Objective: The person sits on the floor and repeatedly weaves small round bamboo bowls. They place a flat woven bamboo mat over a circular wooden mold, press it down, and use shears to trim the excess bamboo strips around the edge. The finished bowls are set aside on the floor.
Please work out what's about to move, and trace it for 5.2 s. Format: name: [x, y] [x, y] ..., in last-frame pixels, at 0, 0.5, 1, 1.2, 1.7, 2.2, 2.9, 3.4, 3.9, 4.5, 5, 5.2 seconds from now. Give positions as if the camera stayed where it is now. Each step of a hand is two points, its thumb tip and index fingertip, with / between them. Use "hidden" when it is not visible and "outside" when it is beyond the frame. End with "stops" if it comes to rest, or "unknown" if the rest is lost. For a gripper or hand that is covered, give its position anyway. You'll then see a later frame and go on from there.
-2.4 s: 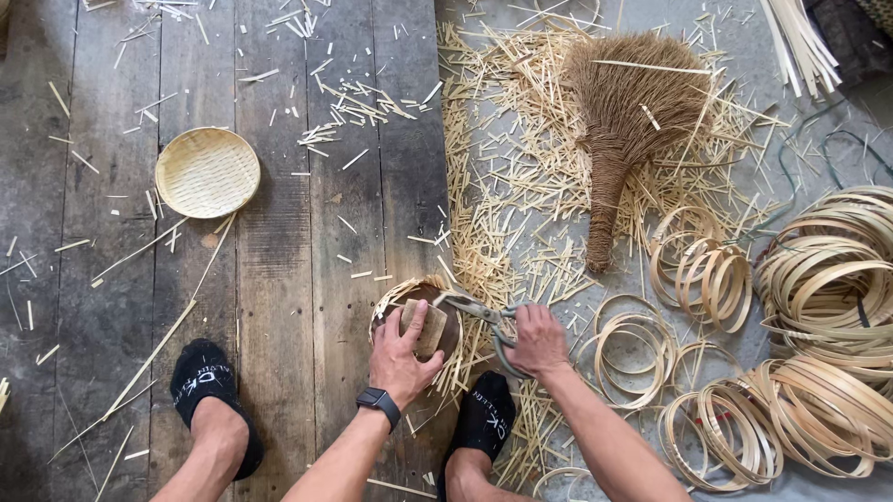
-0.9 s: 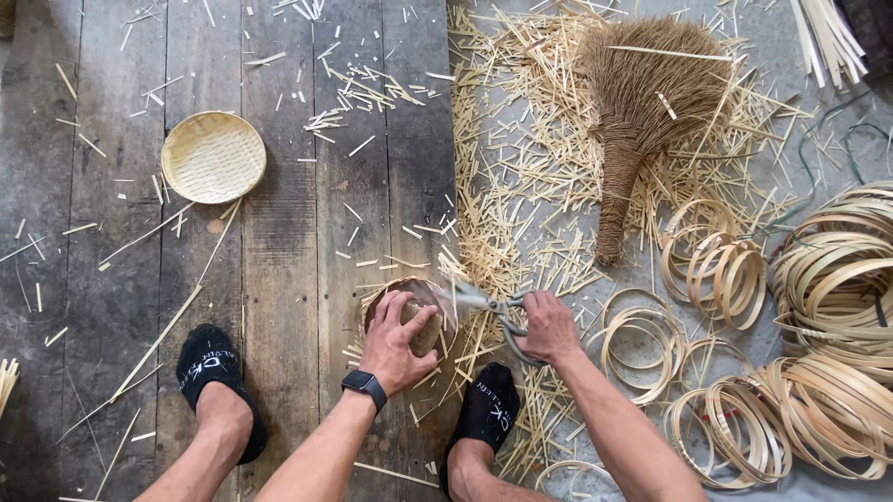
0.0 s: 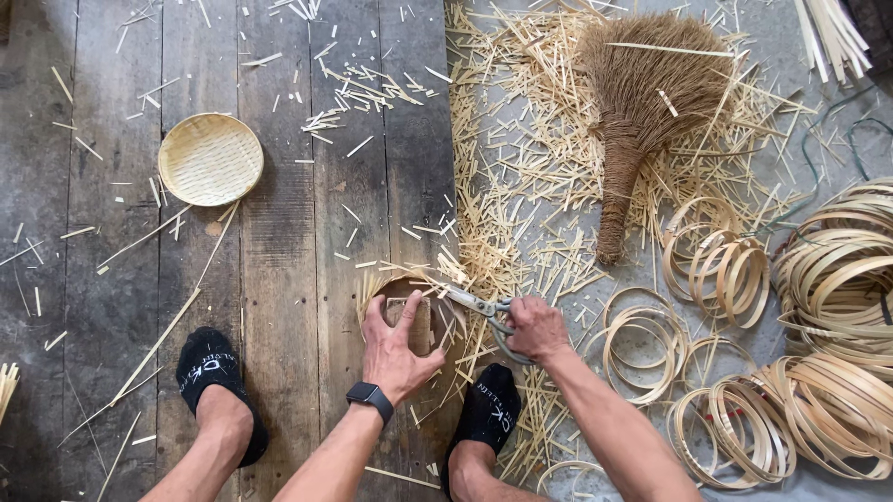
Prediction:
large metal shears: [487, 310] [490, 309] [484, 305] [478, 302] [475, 303] [473, 307] [537, 282] stops
round wooden mold with block handle: [409, 319] [410, 322] [406, 321] [407, 320] [411, 323] [410, 328] [432, 334] [432, 334] [432, 334] [432, 320] [448, 333] [447, 330]
small woven bamboo bowl: [407, 318] [410, 320] [406, 321] [407, 320] [411, 323] [410, 328] hidden hidden hidden hidden [433, 321] [436, 319]
left hand: [436, 353]/[416, 288] [414, 356]/[432, 301] [437, 348]/[411, 285] [440, 338]/[422, 290] [438, 353]/[442, 311] [426, 369]/[446, 332] [399, 290]/[391, 288] [431, 291]/[427, 290] [393, 336]/[387, 328] [412, 349]/[415, 346] [419, 352]/[404, 327] [429, 320]/[421, 299]
right hand: [513, 316]/[518, 313] [516, 315]/[520, 314] [510, 311]/[513, 307] [491, 320]/[507, 303] [491, 316]/[507, 297] [496, 325]/[506, 301] [535, 321]/[564, 296] [461, 315]/[465, 317] [469, 342]/[467, 342] [460, 344]/[459, 347] [464, 341]/[465, 321] [436, 348]/[464, 319]

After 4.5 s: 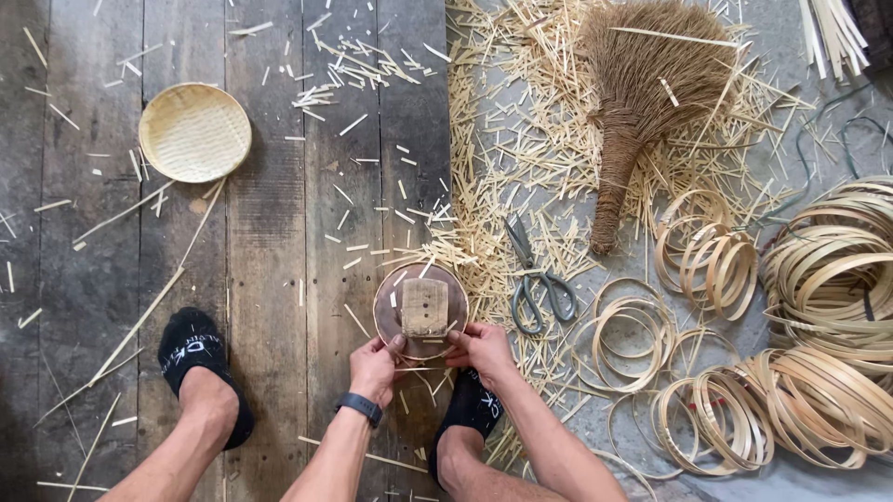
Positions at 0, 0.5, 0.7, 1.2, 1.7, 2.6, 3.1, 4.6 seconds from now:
round wooden mold with block handle: [421, 310] [435, 324] [434, 321] [428, 318] [426, 334] [447, 365] [446, 366] [405, 308]
small woven bamboo bowl: hidden [422, 310] [426, 308] [418, 309] [394, 318] [353, 308] [315, 291] [181, 129]
left hand: [402, 338]/[405, 334] [407, 342]/[393, 317] [417, 310]/[410, 288] [408, 290]/[410, 283] [373, 281]/[384, 280] [383, 349]/[385, 332] [321, 336]/[332, 318] outside
right hand: [451, 333]/[449, 336] [453, 331]/[455, 310] [425, 338]/[454, 308] [425, 336]/[450, 309] [428, 346]/[449, 313] [468, 373]/[473, 344] [470, 379]/[473, 346] [418, 311]/[413, 292]

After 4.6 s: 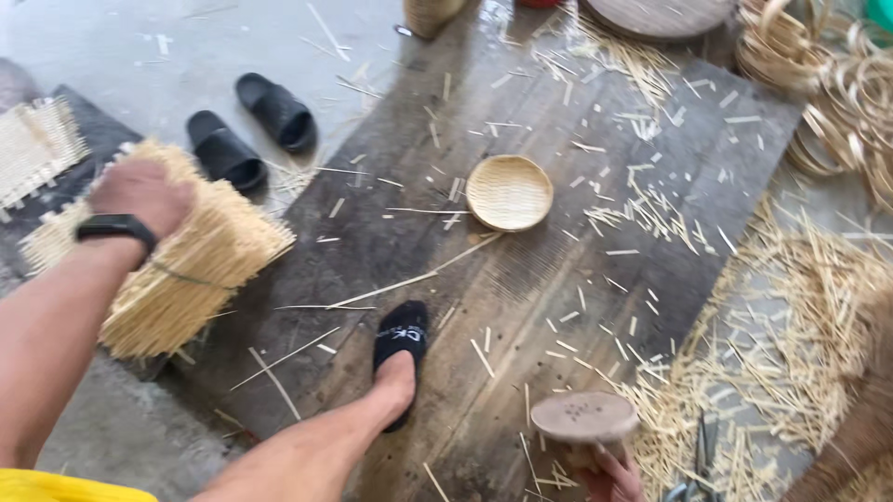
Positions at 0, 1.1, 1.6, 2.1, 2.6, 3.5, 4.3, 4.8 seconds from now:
large metal shears: [700, 467] [687, 462] [692, 501] [562, 401] [423, 325] [512, 382] [614, 469] [649, 488]
round wooden mold with block handle: [585, 423] [557, 385] stops
stack of woven bamboo mats: [165, 251] hidden [341, 257] [302, 245] [299, 242] [299, 242] [292, 247] [274, 239]
green binding string: [174, 272] hidden hidden [317, 234] [304, 222] hidden [139, 192] [139, 192]
single woven bamboo mat: hidden hidden hidden [294, 229] [289, 229] [289, 229] [276, 217] [258, 221]
left hand: [237, 215]/[230, 198] [388, 360]/[380, 358] [389, 253]/[385, 259] [315, 221]/[319, 228] [320, 219]/[323, 229] [259, 172]/[264, 182] [348, 298]/[308, 249] [252, 285]/[263, 273]
right hand: [594, 434]/[590, 411] [682, 468]/[704, 474] outside [568, 438]/[578, 406] [439, 348]/[470, 353] [513, 416]/[534, 412] [589, 473]/[605, 479] unknown

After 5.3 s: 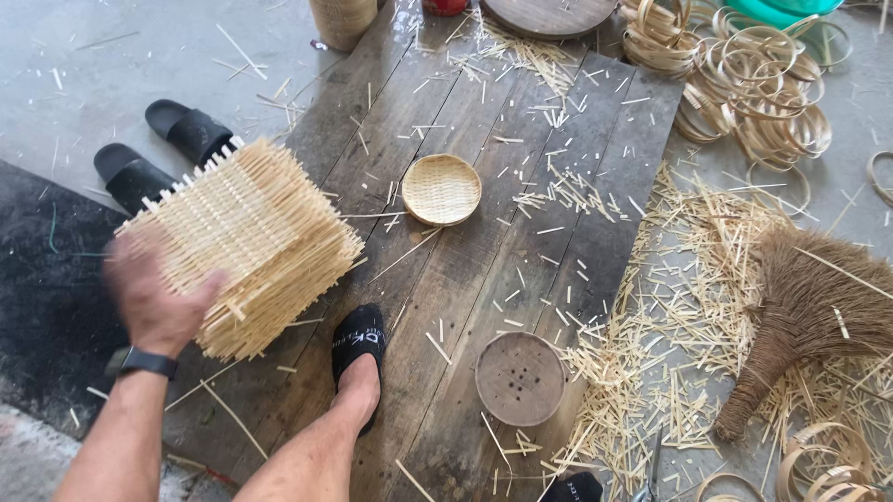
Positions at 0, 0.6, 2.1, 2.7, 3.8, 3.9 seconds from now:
large metal shears: [654, 467] [671, 453] stops
stack of woven bamboo mats: [240, 248] [260, 250] stops
single woven bamboo mat: [223, 230] [224, 205] [181, 207] [296, 139] [514, 327] [538, 357]
left hand: [233, 278]/[169, 232] [213, 252]/[209, 230] [407, 400]/[400, 351] [406, 385]/[397, 349] [440, 290]/[434, 280] [470, 312]/[463, 301]
right hand: [613, 473]/[632, 475] [608, 447]/[620, 442] [605, 456]/[604, 449] [614, 414]/[607, 404] [623, 389]/[594, 365] [584, 386]/[573, 376]

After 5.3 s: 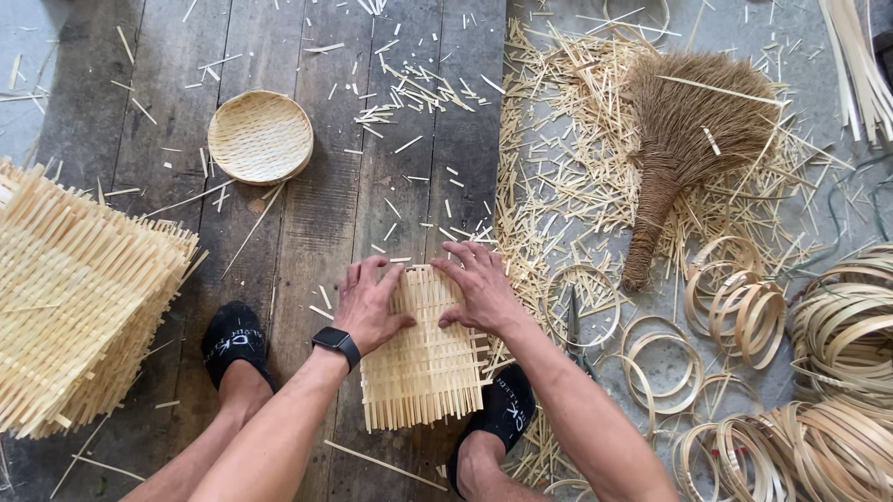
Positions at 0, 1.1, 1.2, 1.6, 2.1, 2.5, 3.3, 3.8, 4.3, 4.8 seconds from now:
single woven bamboo mat: [421, 344] [421, 347] [421, 346] [423, 342] [422, 322] [413, 316] [416, 316] [420, 307] stops
thin bamboo hoop: [583, 305] [583, 305] [583, 305] [583, 305] [583, 305] [583, 305] [583, 305] [583, 305] [597, 299] [560, 358]
left hand: [409, 327]/[400, 264] [410, 320]/[400, 278] [411, 320]/[400, 279] [414, 316]/[402, 284] [385, 321]/[330, 287] [364, 320]/[358, 314] [414, 369]/[410, 368] [413, 365]/[409, 363] [449, 382]/[442, 384] [514, 295]/[523, 287]
right hand: [440, 334]/[436, 259] [437, 326]/[430, 272] [438, 324]/[428, 271] [441, 320]/[422, 275] [474, 345]/[488, 330] [463, 320]/[467, 310] [467, 318]/[472, 308] [471, 314]/[477, 303] [566, 328]/[571, 321] [620, 346]/[605, 324]

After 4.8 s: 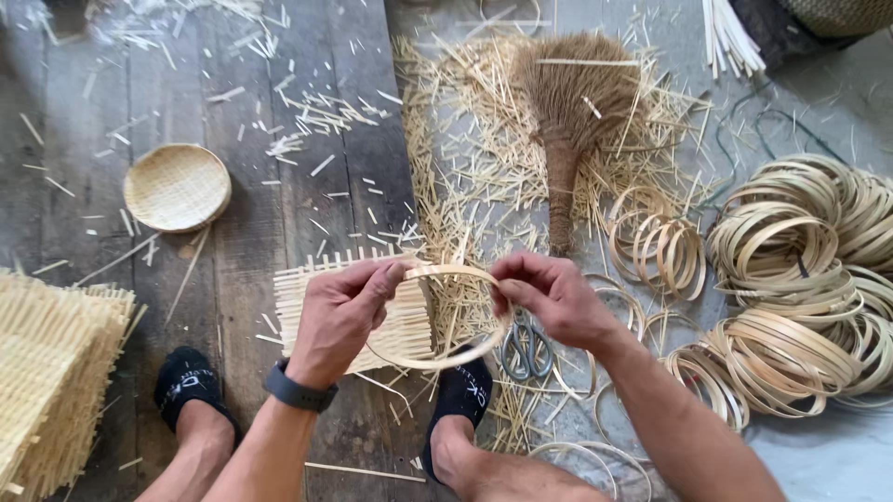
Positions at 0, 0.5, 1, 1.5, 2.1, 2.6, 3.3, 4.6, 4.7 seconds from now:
thin bamboo hoop: [438, 317] [408, 412] [393, 371] [357, 334] [338, 306] [351, 316] [354, 314] [357, 308] [361, 303]
left hand: [393, 272]/[407, 264] [334, 275]/[351, 350] [307, 290]/[340, 325] [286, 284]/[282, 312] [271, 298]/[274, 299] [302, 319]/[294, 315] [303, 315]/[296, 311] [336, 260]/[338, 258] [337, 263]/[336, 250]
right hand: [500, 297]/[487, 281] [359, 363]/[359, 343] [347, 312]/[355, 290] [400, 267]/[419, 302] [390, 296]/[393, 287] [393, 302]/[398, 294] [398, 301]/[403, 295] [338, 344]/[320, 300] [338, 352]/[327, 302]

